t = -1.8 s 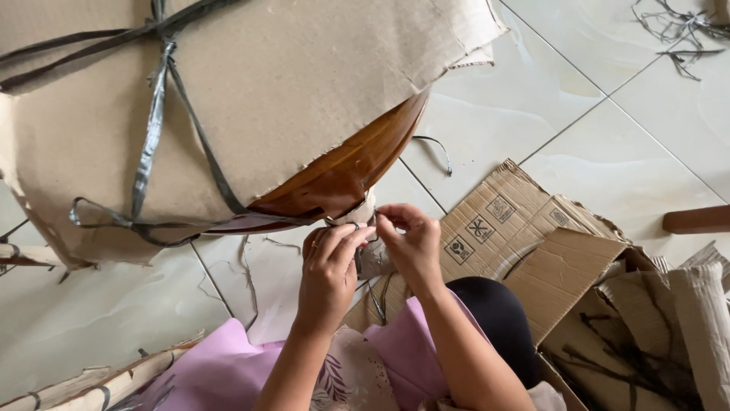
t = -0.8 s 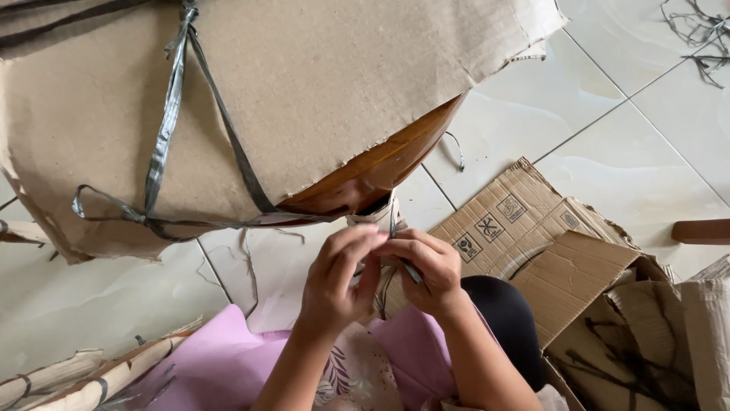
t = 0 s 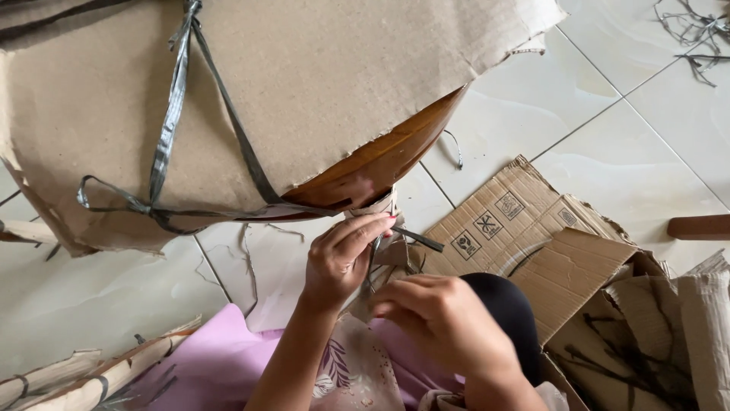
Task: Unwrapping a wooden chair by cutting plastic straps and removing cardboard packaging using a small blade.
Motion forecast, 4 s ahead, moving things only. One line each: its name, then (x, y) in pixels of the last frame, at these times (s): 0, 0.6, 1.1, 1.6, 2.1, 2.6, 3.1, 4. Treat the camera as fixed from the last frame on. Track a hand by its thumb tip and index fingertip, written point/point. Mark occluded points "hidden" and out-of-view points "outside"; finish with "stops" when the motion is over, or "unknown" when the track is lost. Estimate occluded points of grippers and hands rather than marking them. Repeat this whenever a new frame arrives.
gray plastic strap: (394, 232) (381, 246) (391, 216) (388, 228) (384, 234) (381, 235) (384, 221) (400, 238)
left hand: (377, 235)/(388, 220) (384, 240)/(392, 228) (379, 233)/(390, 203) (381, 249)/(387, 246) (356, 258)/(361, 254) (337, 243)/(325, 237) (339, 237)/(341, 235) (383, 232)/(386, 224)
right hand: (379, 313)/(375, 316) (401, 247)/(389, 252) (399, 234)/(393, 243) (399, 247)/(387, 234) (373, 277)/(377, 273) (402, 260)/(412, 267) (429, 213)/(401, 228) (377, 281)/(384, 292)

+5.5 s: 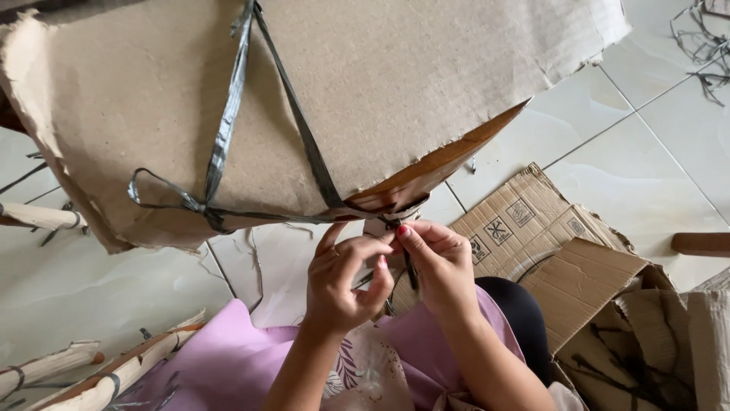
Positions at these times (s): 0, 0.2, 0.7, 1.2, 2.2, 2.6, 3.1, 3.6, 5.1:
gray plastic strap: (399, 234) (397, 233) (392, 236) (388, 231) (368, 228) stops
gray plastic strap: hidden hidden hidden hidden hidden hidden (347, 301) (362, 276) (441, 201)
left hand: (385, 253)/(391, 249) (385, 241)/(386, 233) (382, 240)/(383, 238) (368, 235)/(374, 235) (331, 283)/(326, 267) (385, 298)/(359, 280) (343, 321)/(336, 319) (326, 309)/(327, 307) (329, 233)/(332, 224)
right hand: (402, 228)/(397, 227) (402, 232)/(393, 233) (390, 253)/(392, 243) (389, 248)/(390, 242) (404, 275)/(406, 271) (386, 328)/(391, 321) (361, 312)/(336, 278) (407, 264)/(399, 265) (461, 202)/(450, 206)

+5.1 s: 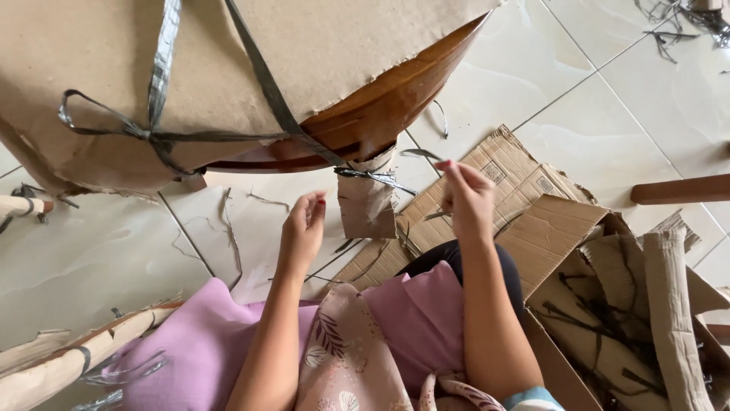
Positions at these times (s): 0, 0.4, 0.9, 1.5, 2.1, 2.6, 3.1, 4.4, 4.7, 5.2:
gray plastic strap: (431, 162) (415, 177) (397, 193) (393, 207) (398, 202) (384, 208) (384, 206) (372, 202) (371, 209) (377, 214)
left hand: (325, 200)/(326, 192) (334, 180)/(339, 182) (327, 219)/(330, 225) (398, 208)/(398, 207) (393, 204)/(390, 220) (376, 224)/(376, 233) (381, 221)/(392, 219) (374, 195)/(370, 195) (367, 197)/(364, 195) (379, 221)/(380, 225)
right hand: (450, 161)/(440, 167) (391, 167)/(387, 165) (406, 198)/(404, 197) (412, 235)/(400, 233) (421, 223)/(414, 224) (389, 233)/(386, 237) (381, 239)/(376, 239) (393, 208)/(374, 211) (388, 208)/(374, 210) (386, 222)/(383, 225)

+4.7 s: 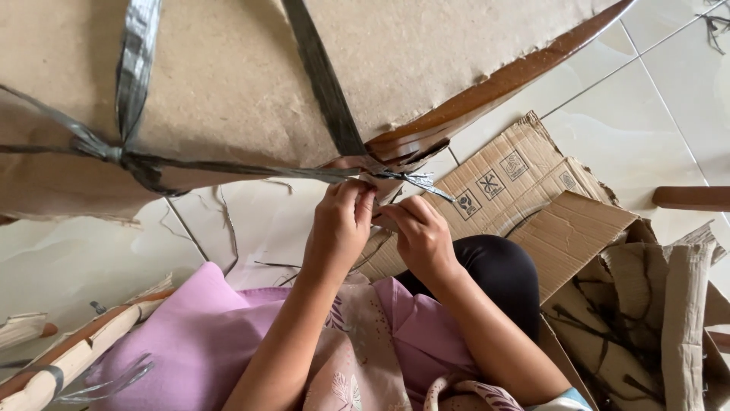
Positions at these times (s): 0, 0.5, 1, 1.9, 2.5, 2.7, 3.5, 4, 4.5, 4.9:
gray plastic strap: (378, 207) (382, 210) (375, 205) (383, 196) (392, 195) (392, 195) (406, 206) (391, 201) (377, 213) (374, 206)
left hand: (374, 193)/(370, 190) (384, 219)/(384, 222) (339, 186)/(332, 185) (337, 179)/(339, 173) (378, 202)/(374, 199) (380, 200)/(376, 198) (386, 199)/(377, 193) (375, 200)/(370, 192) (371, 204)/(373, 199) (367, 206)/(366, 220)
right hand: (396, 207)/(381, 209) (392, 221)/(389, 224) (399, 219)/(391, 214) (416, 202)/(408, 203) (406, 212)/(399, 217) (402, 219)/(396, 224) (400, 224)/(397, 227) (390, 204)/(385, 199) (384, 202)/(381, 197) (382, 214)/(380, 201)

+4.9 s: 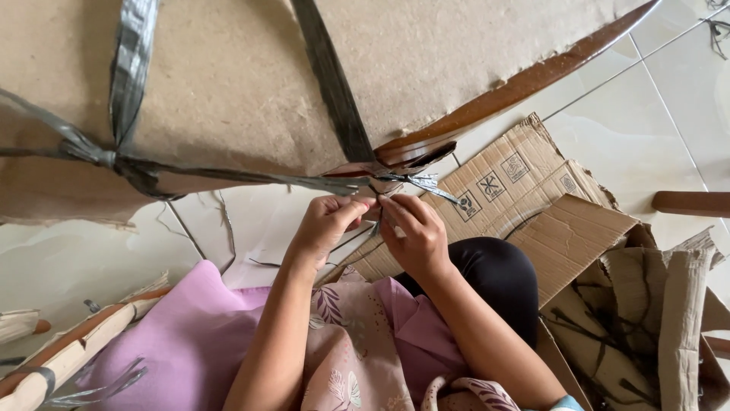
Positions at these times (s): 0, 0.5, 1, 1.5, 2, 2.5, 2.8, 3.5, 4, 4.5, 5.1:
gray plastic strap: (378, 203) (384, 194) (377, 199) (380, 189) (360, 159) stops
thin gray plastic strap: hidden hidden hidden hidden hidden (322, 237) (356, 218) (357, 220) (349, 224) (385, 209) (388, 209)
left hand: (368, 205)/(367, 219) (384, 206)/(385, 202) (372, 210)/(375, 210) (359, 193)/(360, 185) (291, 256)/(297, 244) (292, 252)/(291, 237) (355, 230)/(345, 190) (367, 231)/(350, 200) (324, 237)/(326, 232) (354, 230)/(349, 229) (359, 220)/(355, 215)
right hand: (384, 213)/(381, 200) (389, 196)/(382, 205) (373, 205)/(376, 205) (395, 190)/(400, 191) (357, 248)/(362, 241) (350, 242)/(356, 243) (372, 215)/(410, 167) (356, 205)/(376, 195) (335, 174)/(359, 145) (423, 220)/(438, 188) (427, 193)/(427, 197)

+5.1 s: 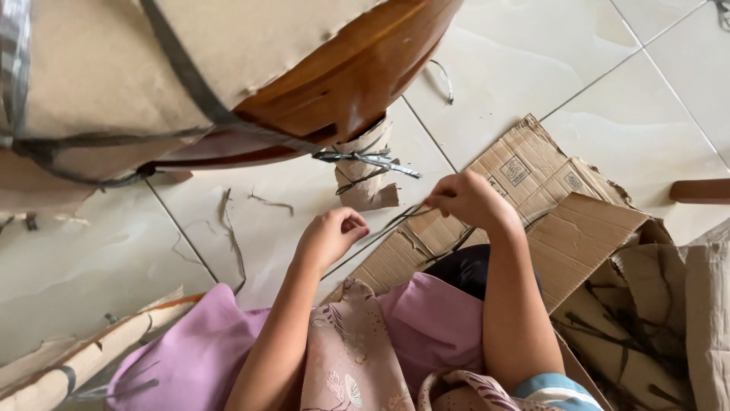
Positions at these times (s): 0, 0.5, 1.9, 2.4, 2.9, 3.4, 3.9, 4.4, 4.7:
thin gray plastic strap: (394, 221) (432, 209) (375, 191) (374, 193) (369, 191) (368, 191) (349, 185) (373, 187) (382, 192)
left hand: (367, 233)/(363, 229) (355, 199)/(347, 185) (348, 199)/(353, 200) (361, 197)/(348, 196) (360, 193)/(356, 212) (358, 205)/(355, 217) (331, 201)/(334, 209) (364, 206)/(369, 219) (386, 213)/(377, 215)
right hand: (430, 204)/(431, 208) (410, 161)/(409, 161) (390, 188)/(393, 186) (390, 183)/(392, 185) (393, 178)/(392, 177) (391, 170)/(391, 176) (388, 170)/(388, 179) (384, 188)/(386, 193) (394, 206)/(396, 207)

